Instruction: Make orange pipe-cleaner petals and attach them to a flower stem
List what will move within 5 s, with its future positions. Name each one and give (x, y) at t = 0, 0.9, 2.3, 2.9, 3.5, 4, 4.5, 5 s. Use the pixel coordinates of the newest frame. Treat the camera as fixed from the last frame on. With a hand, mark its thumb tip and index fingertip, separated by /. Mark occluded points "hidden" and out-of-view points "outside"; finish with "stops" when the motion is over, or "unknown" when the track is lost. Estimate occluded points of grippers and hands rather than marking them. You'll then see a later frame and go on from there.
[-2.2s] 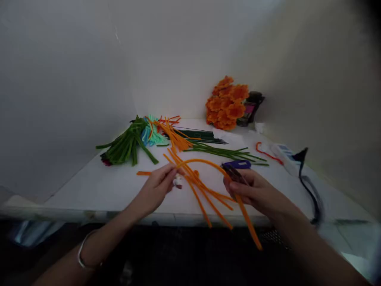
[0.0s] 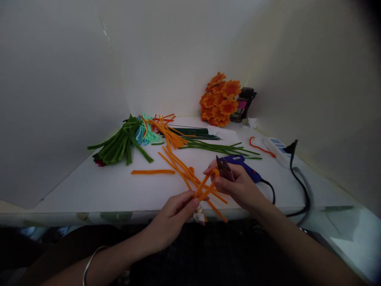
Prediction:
pink-handled thread snips: (225, 170) (218, 179) (209, 192) (209, 195) (202, 194) stops
orange pipe cleaner: (206, 184) (202, 191) (190, 187) (188, 188) (167, 195) (163, 194) stops
left hand: (202, 198)/(210, 205) (201, 196)/(211, 194) (191, 188)/(196, 193) (189, 193)/(194, 194) (186, 195)/(191, 191) (181, 192)/(187, 187) (177, 193)/(184, 193) (181, 194)/(188, 190)
right hand: (211, 180)/(206, 173) (198, 194)/(198, 189) (204, 181)/(205, 207) (205, 186)/(201, 207) (202, 184)/(199, 213) (204, 186)/(198, 211) (200, 184)/(191, 209) (202, 184)/(205, 211)

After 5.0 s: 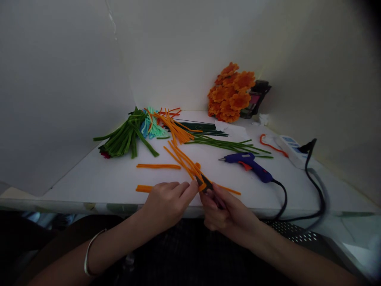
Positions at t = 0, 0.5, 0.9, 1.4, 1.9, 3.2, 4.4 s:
pink-handled thread snips: (211, 192) (212, 199) (205, 188) (203, 190) (206, 192) (210, 193) (212, 198)
orange pipe cleaner: (171, 188) (164, 182) (159, 175) (165, 180) (167, 183) (173, 190) (173, 190)
left hand: (189, 191)/(196, 187) (177, 181)/(183, 183) (180, 172)/(180, 176) (186, 178)/(188, 179) (187, 178)/(188, 180) (188, 194)/(197, 192) (190, 196)/(198, 191)
right hand: (212, 181)/(214, 209) (221, 191)/(224, 216) (207, 181)/(206, 204) (204, 181)/(205, 207) (206, 182)/(205, 207) (212, 179)/(208, 205) (215, 191)/(216, 216)

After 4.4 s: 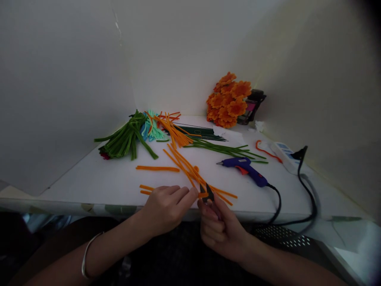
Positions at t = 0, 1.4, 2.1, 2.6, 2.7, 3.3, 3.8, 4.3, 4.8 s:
pink-handled thread snips: (210, 200) (221, 176) (213, 178) (218, 175) (221, 172) (243, 185) (214, 180) (208, 185) (225, 176)
orange pipe cleaner: (173, 192) (157, 176) (152, 171) (156, 172) stops
orange pipe cleaner: hidden hidden (202, 175) (206, 172) (209, 172) (217, 183) (196, 171) (194, 176) (212, 189)
left hand: (189, 198)/(197, 194) (177, 175)/(173, 181) (168, 174)/(172, 171) (168, 175)/(174, 165) (169, 173)/(175, 166) (169, 165)/(176, 162) (194, 180)/(205, 182) (199, 185)/(202, 190) (212, 203)/(222, 219)
right hand: (213, 193)/(214, 218) (225, 171)/(225, 191) (207, 184)/(213, 188) (212, 177)/(214, 182) (213, 175)/(214, 182) (229, 192)/(232, 198) (203, 187)/(208, 194) (198, 190)/(204, 197) (219, 192)/(207, 178)

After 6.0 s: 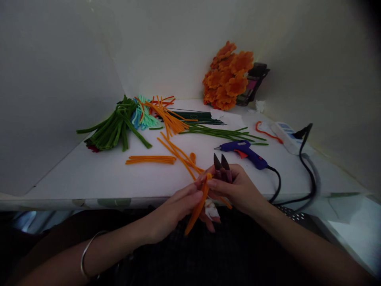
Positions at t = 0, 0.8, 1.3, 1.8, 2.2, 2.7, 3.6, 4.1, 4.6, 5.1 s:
pink-handled thread snips: (223, 170) (215, 184) (213, 184) (211, 185) (210, 187) (208, 186) (204, 191) (201, 190) (204, 191) (203, 196)
orange pipe cleaner: (199, 204) (185, 169) (189, 180) (173, 187) (170, 185) (167, 183) (162, 186) (157, 185) (158, 185) (160, 190)
left hand: (203, 187)/(221, 188) (188, 174)/(193, 175) (194, 184)/(200, 182) (190, 191)/(197, 181) (182, 187)/(195, 175) (180, 181)/(189, 175) (184, 186)/(188, 193) (182, 186)/(187, 186) (185, 188)/(190, 186) (185, 198)/(192, 191)
right hand: (205, 182)/(201, 182) (208, 171)/(210, 201) (208, 172)/(205, 199) (212, 177)/(213, 205) (210, 177)/(211, 206) (208, 176)/(204, 199) (203, 180)/(201, 205) (202, 177)/(194, 207) (209, 182)/(201, 203) (210, 189)/(212, 217)

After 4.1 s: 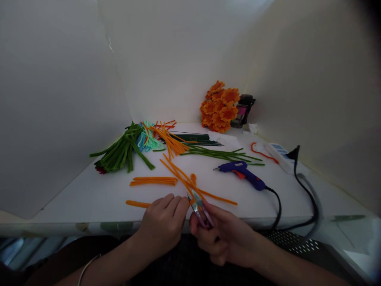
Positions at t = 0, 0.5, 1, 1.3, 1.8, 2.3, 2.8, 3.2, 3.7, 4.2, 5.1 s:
pink-handled thread snips: (201, 211) (203, 212) (203, 218) (205, 217) (205, 218) (200, 211) (221, 185) (198, 208) (200, 206) (216, 194) (198, 210)
orange pipe cleaner: (160, 207) (161, 206) (163, 212) (164, 211) (165, 207) (163, 207) (142, 185) (156, 197) (163, 206) (154, 196) (161, 205)
left hand: (183, 207)/(187, 208) (186, 209)/(190, 208) (185, 219)/(192, 213) (185, 218)/(193, 211) (182, 211)/(189, 211) (182, 212)/(188, 212) (161, 185)/(165, 190) (176, 197)/(177, 202) (182, 207)/(186, 212) (173, 201)/(177, 207) (181, 206)/(184, 210)
right hand: (201, 198)/(194, 229) (207, 203)/(201, 225) (208, 210)/(212, 240) (211, 215)/(214, 243) (212, 216)/(213, 240) (208, 207)/(214, 229) (223, 186)/(231, 209) (199, 202)/(204, 224) (202, 199)/(205, 221) (215, 195)/(226, 221) (198, 201)/(198, 225)

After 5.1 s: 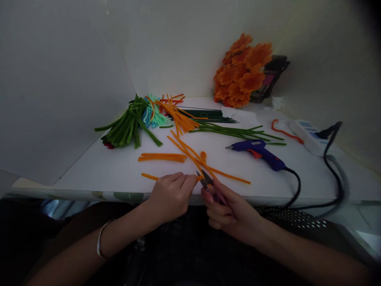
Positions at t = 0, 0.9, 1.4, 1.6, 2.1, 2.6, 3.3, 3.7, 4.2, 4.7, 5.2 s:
pink-handled thread snips: (211, 188) (214, 195) (215, 199) (214, 197) (230, 165) (251, 154) (223, 166) (240, 149) (240, 165) (254, 164) (226, 165)
orange pipe cleaner: (170, 180) (176, 185) (177, 186) (175, 186) (140, 162) (160, 161) (150, 165) (161, 160) stops
orange pipe cleaner: (204, 166) (204, 166) (204, 166) (204, 166) (204, 166) (204, 166) (209, 160) (226, 152) (212, 162) (217, 145) (205, 160)
left hand: (192, 183)/(194, 186) (196, 192)/(201, 189) (195, 192)/(200, 189) (191, 190)/(198, 189) (169, 162)/(178, 167) (183, 166)/(188, 160) (172, 165)/(182, 152) (156, 161)/(158, 160) (167, 151)/(162, 133) (195, 167)/(210, 160) (205, 171)/(212, 162)
right hand: (211, 179)/(210, 201) (217, 186)/(221, 212) (218, 191)/(222, 215) (218, 192)/(222, 213) (232, 166)/(234, 187) (252, 145)/(249, 171) (223, 172)/(226, 174) (232, 158)/(234, 162) (227, 175)/(226, 177) (233, 174)/(231, 181) (210, 174)/(206, 174)

